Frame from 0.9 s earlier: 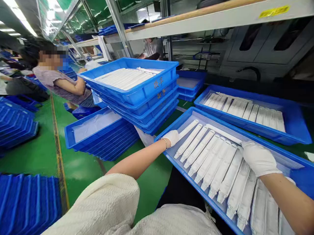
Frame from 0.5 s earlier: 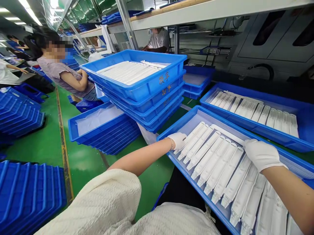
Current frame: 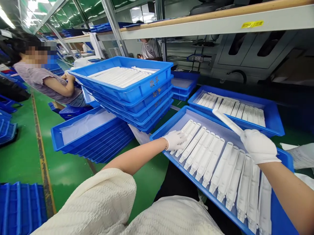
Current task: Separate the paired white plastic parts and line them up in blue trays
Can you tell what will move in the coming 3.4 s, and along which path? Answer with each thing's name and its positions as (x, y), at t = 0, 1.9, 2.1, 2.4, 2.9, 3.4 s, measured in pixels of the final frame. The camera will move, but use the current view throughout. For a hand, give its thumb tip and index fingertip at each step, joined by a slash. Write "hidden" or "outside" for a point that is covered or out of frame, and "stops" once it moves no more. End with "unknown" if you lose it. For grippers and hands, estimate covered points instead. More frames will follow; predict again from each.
long white plastic part: (231, 124) hidden hidden hidden (265, 176) (265, 180)

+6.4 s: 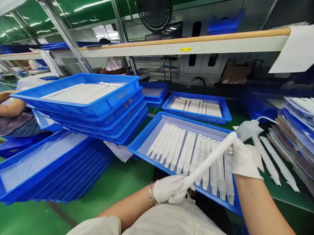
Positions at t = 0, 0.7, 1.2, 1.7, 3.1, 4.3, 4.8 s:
long white plastic part: (209, 161) (199, 150) (201, 163) (207, 160) (209, 161) (208, 152) (214, 158)
left hand: (182, 179)/(193, 191) (183, 163)/(187, 183) (181, 174)/(187, 194) (187, 188)/(180, 182) (193, 182)/(189, 183) (199, 183)/(196, 181) (199, 197)/(191, 195)
right hand: (232, 134)/(231, 144) (188, 164)/(188, 165) (221, 138)/(215, 142) (236, 134)/(228, 139) (236, 138)/(232, 138) (185, 175)/(185, 165) unknown

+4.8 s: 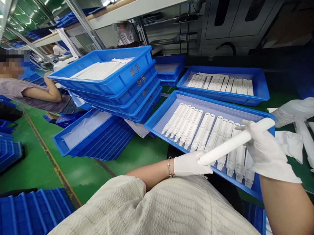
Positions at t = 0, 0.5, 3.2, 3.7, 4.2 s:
long white plastic part: (235, 142) (218, 133) outside hidden hidden
left hand: (215, 176)/(206, 173) (212, 164)/(209, 161) unknown

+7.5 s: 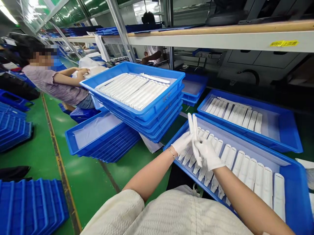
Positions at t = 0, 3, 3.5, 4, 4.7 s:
long white plastic part: (197, 136) (242, 145) stops
long white plastic part: (193, 138) (181, 137) stops
left hand: (194, 134)/(196, 134) (195, 160)/(202, 160) (206, 166)/(209, 169) unknown

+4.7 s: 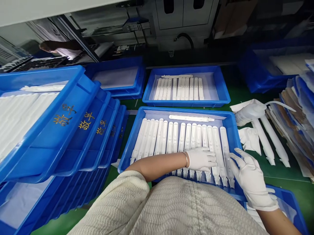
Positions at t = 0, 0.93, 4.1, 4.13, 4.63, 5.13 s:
blue tray of white parts: (182, 147) (182, 147) outside outside outside outside
left hand: (211, 171)/(214, 166) (212, 185)/(214, 166) unknown
right hand: (231, 159)/(230, 155) (203, 121)/(202, 122) unknown

